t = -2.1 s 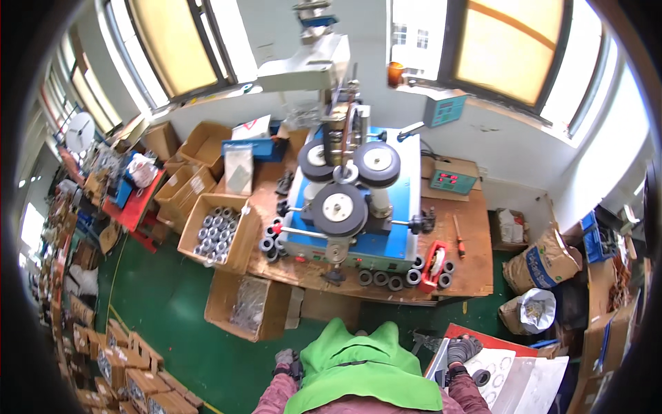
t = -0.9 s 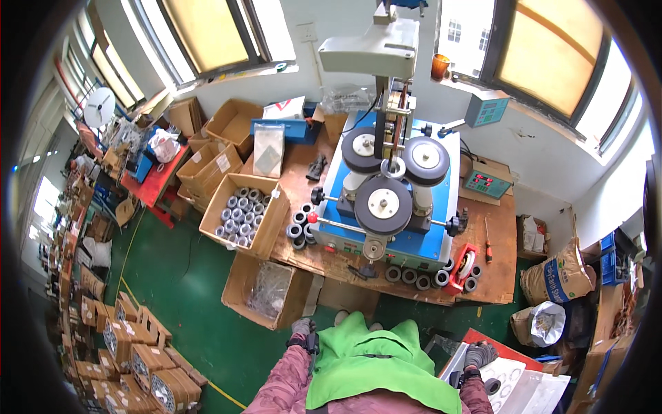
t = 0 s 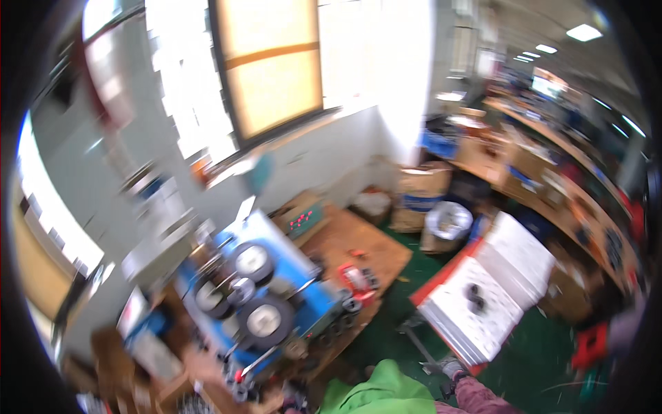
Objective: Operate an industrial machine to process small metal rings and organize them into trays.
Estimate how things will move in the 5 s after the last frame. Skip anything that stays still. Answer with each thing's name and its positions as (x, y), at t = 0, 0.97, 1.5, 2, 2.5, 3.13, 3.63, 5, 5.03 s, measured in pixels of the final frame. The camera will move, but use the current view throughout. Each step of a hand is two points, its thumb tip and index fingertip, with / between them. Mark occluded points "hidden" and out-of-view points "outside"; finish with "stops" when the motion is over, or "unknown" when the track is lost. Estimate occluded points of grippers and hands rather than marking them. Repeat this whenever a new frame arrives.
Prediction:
tape-wrapped metal ring: (241, 291) (241, 291) (241, 291) (241, 291) (241, 291) (241, 291) (241, 291) (251, 300) (252, 298)
swing roller with red-knobbed lever: (264, 321) (264, 321) (264, 321) (264, 321) (264, 321) (264, 321) (267, 321) (259, 372) (259, 372)
left hand: (287, 375)/(293, 373) (281, 381)/(291, 373) (278, 381)/(286, 372) (273, 382)/(283, 374) (247, 387)/(244, 384) (284, 380)/(291, 374) (245, 376)/(235, 373) (247, 293)/(245, 288) (245, 293)/(245, 289)
right hand: (432, 369)/(438, 366) (434, 334)/(435, 332) (425, 315)/(426, 316) (429, 321)/(430, 322) (382, 289)/(379, 288) (338, 296)/(337, 298) (309, 289)/(306, 293) (248, 289)/(251, 287) (246, 287)/(247, 285)

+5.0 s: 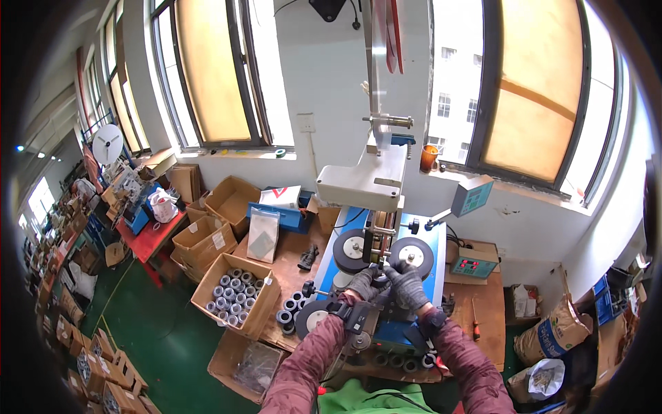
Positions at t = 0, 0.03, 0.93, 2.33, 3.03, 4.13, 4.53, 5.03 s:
tape-wrapped metal ring: (380, 278) (381, 278) (386, 294) hidden hidden hidden hidden hidden
dark metal ring: hidden hidden hidden outside (420, 392) (379, 273) stops
left hand: (380, 270)/(383, 266) (379, 269)/(382, 267) (386, 298)/(386, 291) (284, 350)/(286, 352) (266, 365)/(266, 365) (355, 296)/(363, 287) (386, 289)/(387, 281) (294, 319)/(299, 318)
right hand: (386, 270)/(389, 270) (386, 267)/(388, 266) (385, 274)/(383, 276) outside (406, 400)/(426, 390) (374, 287)/(389, 259) (385, 289)/(388, 264) (398, 284)/(390, 264)

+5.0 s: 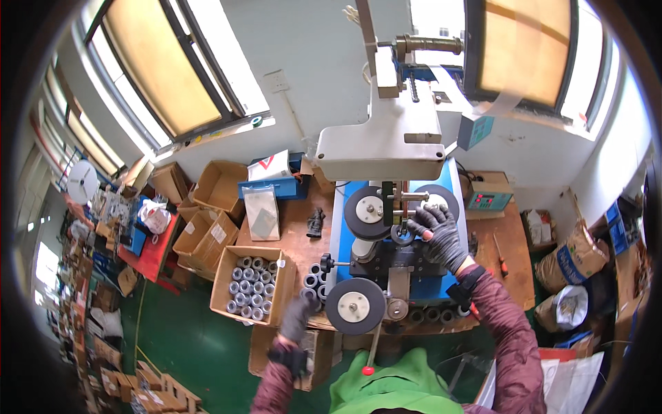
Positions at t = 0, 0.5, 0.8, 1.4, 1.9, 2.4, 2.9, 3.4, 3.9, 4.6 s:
swing roller with red-knobbed lever: (355, 306) (379, 278) (400, 274) (404, 269) (404, 270) (403, 267) (400, 273) stops
left hand: (321, 305)/(325, 300) (329, 317)/(333, 327) (336, 276)/(338, 283) (339, 273)/(344, 275) (350, 277)/(349, 276) (345, 278)/(343, 276) (324, 282)/(320, 272) (330, 283)/(331, 274) (401, 308)/(404, 301) (393, 262)/(392, 255)
right hand: (422, 241)/(410, 222) (422, 244)/(412, 226) (419, 244)/(410, 225) (492, 317)/(495, 311) (472, 336)/(475, 331) (483, 311)/(483, 307) (433, 138)/(432, 117) (422, 206)/(425, 204) (404, 315)/(406, 308) (422, 310)/(422, 302)

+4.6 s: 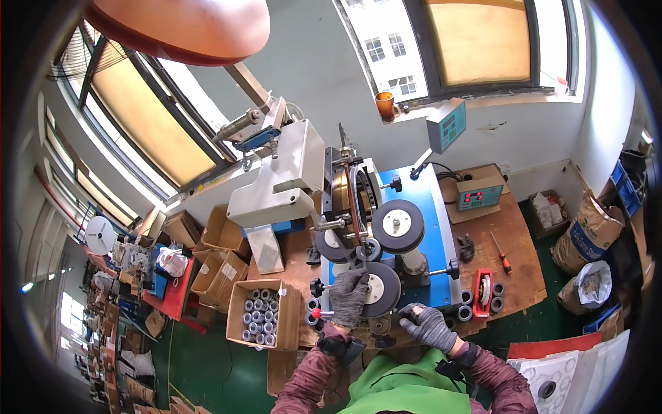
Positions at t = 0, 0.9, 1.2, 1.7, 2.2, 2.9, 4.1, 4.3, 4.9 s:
left hand: (365, 279)/(363, 272) (362, 260)/(361, 252) (364, 273)/(359, 265) (439, 328)/(440, 320) (411, 345)/(410, 343) (360, 389)/(361, 389) (344, 377)/(346, 377) stops
right hand: (403, 322)/(403, 314) (367, 233)/(366, 237) (369, 234)/(369, 231) (375, 232)/(371, 228) (385, 231)/(382, 224) (385, 237)/(386, 229) (375, 241)/(378, 237) stops

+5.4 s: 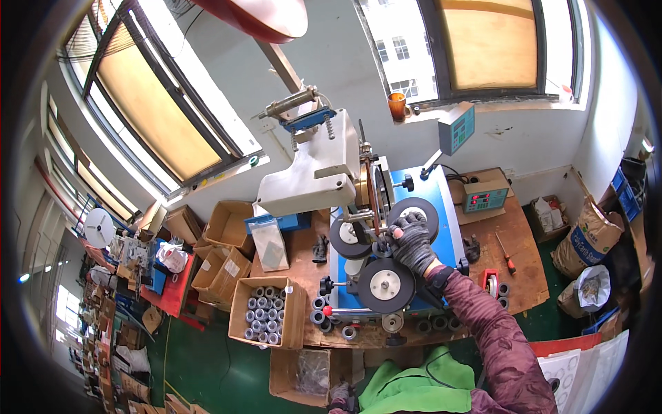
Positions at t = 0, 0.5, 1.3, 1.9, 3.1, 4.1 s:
tape-wrapped metal ring: (350, 332) (350, 332) (350, 332) (360, 342) (253, 403) (258, 408)
small dark snips: hidden hidden (447, 360) (451, 388) (299, 355) (348, 325)
left hand: (347, 382)/(346, 382) (346, 381)/(348, 384) (367, 369)/(366, 362) (364, 345)/(363, 336) (256, 402)/(252, 391) (256, 404)/(259, 404)
right hand: (392, 238)/(393, 232) (397, 236)/(401, 232) (407, 367)/(402, 368) (415, 387)/(415, 392) (240, 391)/(240, 390) (302, 341)/(309, 345)

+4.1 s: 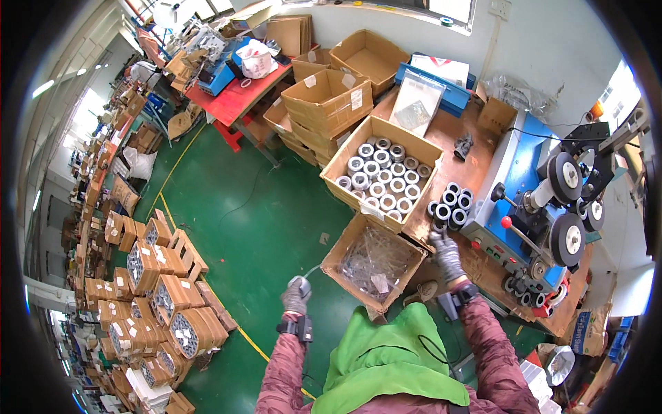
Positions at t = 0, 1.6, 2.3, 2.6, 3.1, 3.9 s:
tape-wrapped metal ring: (301, 286) (338, 295) (350, 297) (396, 305) (457, 297) (464, 296)
small dark snips: (434, 234) (405, 285) (476, 284) (470, 280) hidden hidden
left hand: (301, 279)/(300, 279) (340, 302)/(337, 294) (352, 295)/(352, 291) (400, 301)/(397, 296) (464, 297)/(461, 294) (471, 298)/(467, 295)
right hand: (433, 234)/(428, 240) (403, 283)/(401, 290) (483, 281)/(483, 280) (472, 284)/(476, 280) (537, 307)/(540, 311) (526, 321)/(525, 319)

